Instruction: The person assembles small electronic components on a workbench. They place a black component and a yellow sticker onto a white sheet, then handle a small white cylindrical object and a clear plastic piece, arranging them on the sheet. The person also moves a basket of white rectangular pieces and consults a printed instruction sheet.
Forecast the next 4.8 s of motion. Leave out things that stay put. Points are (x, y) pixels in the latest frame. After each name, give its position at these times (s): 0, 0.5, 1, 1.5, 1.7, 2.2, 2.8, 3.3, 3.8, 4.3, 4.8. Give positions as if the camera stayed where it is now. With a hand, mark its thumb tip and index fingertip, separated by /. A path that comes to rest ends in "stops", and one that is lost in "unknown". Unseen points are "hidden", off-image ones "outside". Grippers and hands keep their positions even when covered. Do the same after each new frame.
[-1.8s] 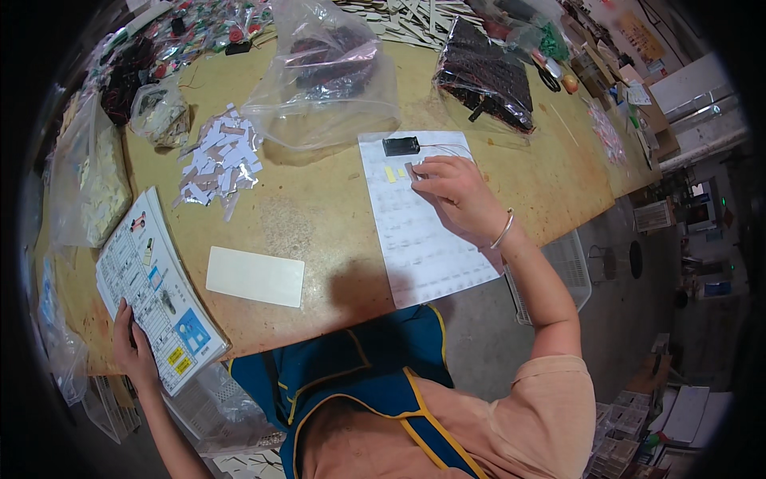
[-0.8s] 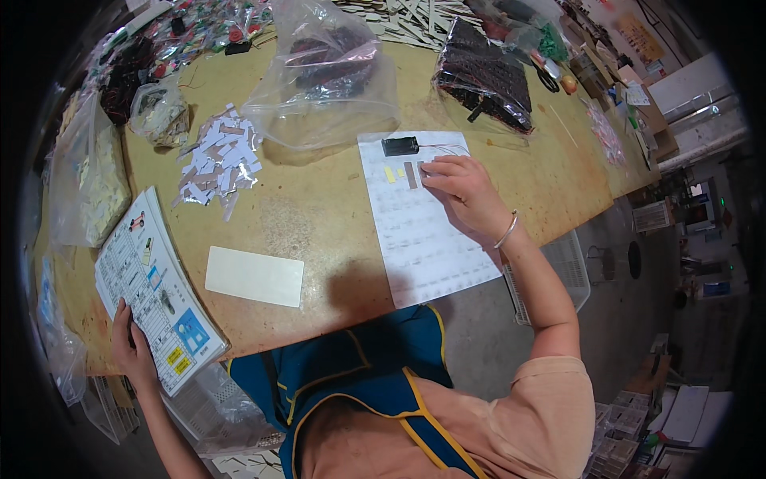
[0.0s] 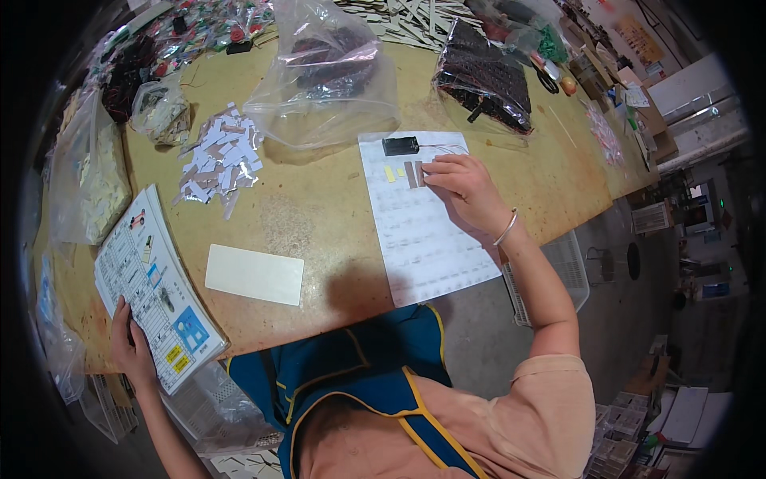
small black component with wire: hidden hidden hidden hidden hidden hidden hidden (360, 132) (439, 186) (437, 184) (441, 164)
right hand: (442, 187)/(432, 183) (459, 170)/(441, 165) (352, 208)/(323, 210) (175, 153)/(149, 171) (193, 64)/(161, 78) (346, 98)/(341, 87) (344, 87)/(349, 84) (372, 105)/(369, 120) (433, 161)/(445, 179) (451, 170)/(454, 174) (446, 177)/(447, 176)

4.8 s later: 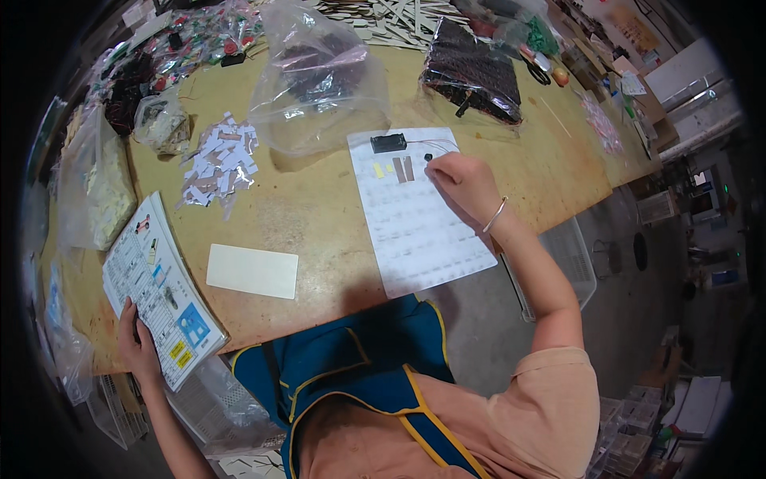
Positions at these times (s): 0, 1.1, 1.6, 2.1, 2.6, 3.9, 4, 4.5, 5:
cream rectangular board: (253, 272) (253, 272) (253, 272) (253, 272) (253, 272) (252, 268) (254, 267) (250, 264) (434, 230)
left hand: (136, 321)/(132, 304) (136, 323)/(132, 306) (145, 325)/(138, 308) (148, 323)/(141, 308) (150, 326)/(143, 312) (154, 329)/(145, 316) (154, 330)/(147, 318) (154, 336)/(148, 323) (142, 334)/(140, 321)
right hand: (435, 171)/(436, 170) (435, 178)/(431, 175) (457, 173)/(456, 173) (527, 191)/(522, 184) (529, 192)/(524, 185) (292, 302)/(260, 250) (294, 298)/(265, 249) (289, 275)/(278, 258) (475, 249)/(463, 215)

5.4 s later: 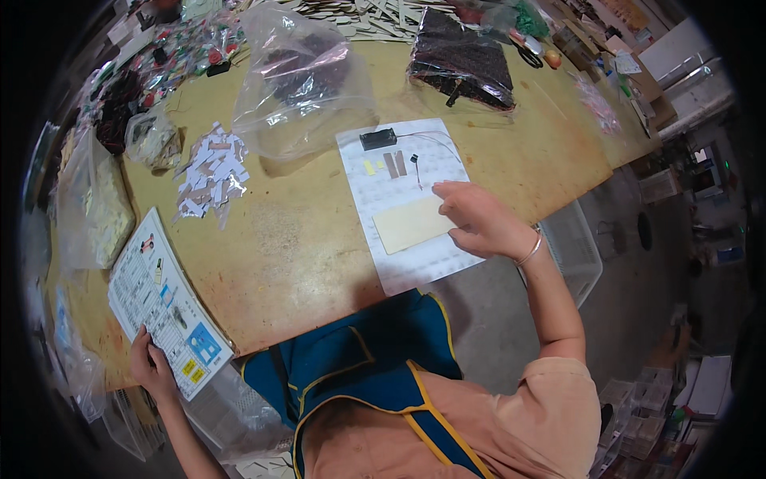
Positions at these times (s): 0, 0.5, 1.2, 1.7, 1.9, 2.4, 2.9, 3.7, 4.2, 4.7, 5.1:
left hand: (147, 347)/(144, 335) (146, 347)/(144, 337) (159, 344)/(154, 334) (162, 349)/(154, 337) stops
right hand: (459, 226)/(448, 207) (452, 230)/(447, 212) (513, 178)/(506, 173) stops

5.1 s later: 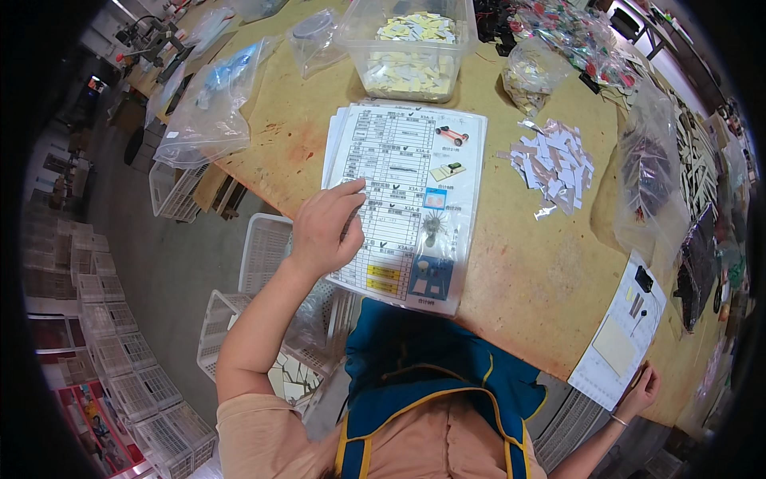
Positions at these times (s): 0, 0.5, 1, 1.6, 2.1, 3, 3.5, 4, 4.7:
left hand: (353, 217)/(360, 200) (352, 217)/(359, 199) (351, 215)/(359, 198) (337, 210)/(346, 192) (335, 208)/(344, 190) (347, 216)/(357, 197) (329, 204)/(341, 187) (499, 342)/(561, 366) (570, 445)/(612, 437)

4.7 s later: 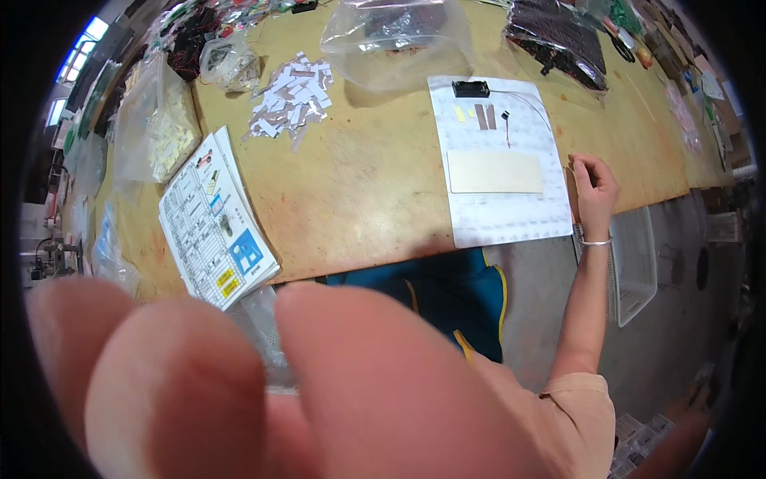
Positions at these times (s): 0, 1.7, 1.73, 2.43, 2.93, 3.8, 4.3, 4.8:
printed instruction sheets in plastic sleeve: (211, 225) (211, 225) (211, 225) (211, 225) (211, 233) (223, 238) stops
left hand: (366, 340)/(421, 298) (357, 256)/(361, 244) (357, 256)/(361, 244) (366, 254)/(371, 240) (223, 257)/(196, 243) (234, 256)/(202, 242) stops
right hand: (578, 161)/(576, 158) (576, 168)/(575, 163) (576, 168)/(575, 163) (591, 168)/(587, 163) (592, 164)/(587, 159) stops

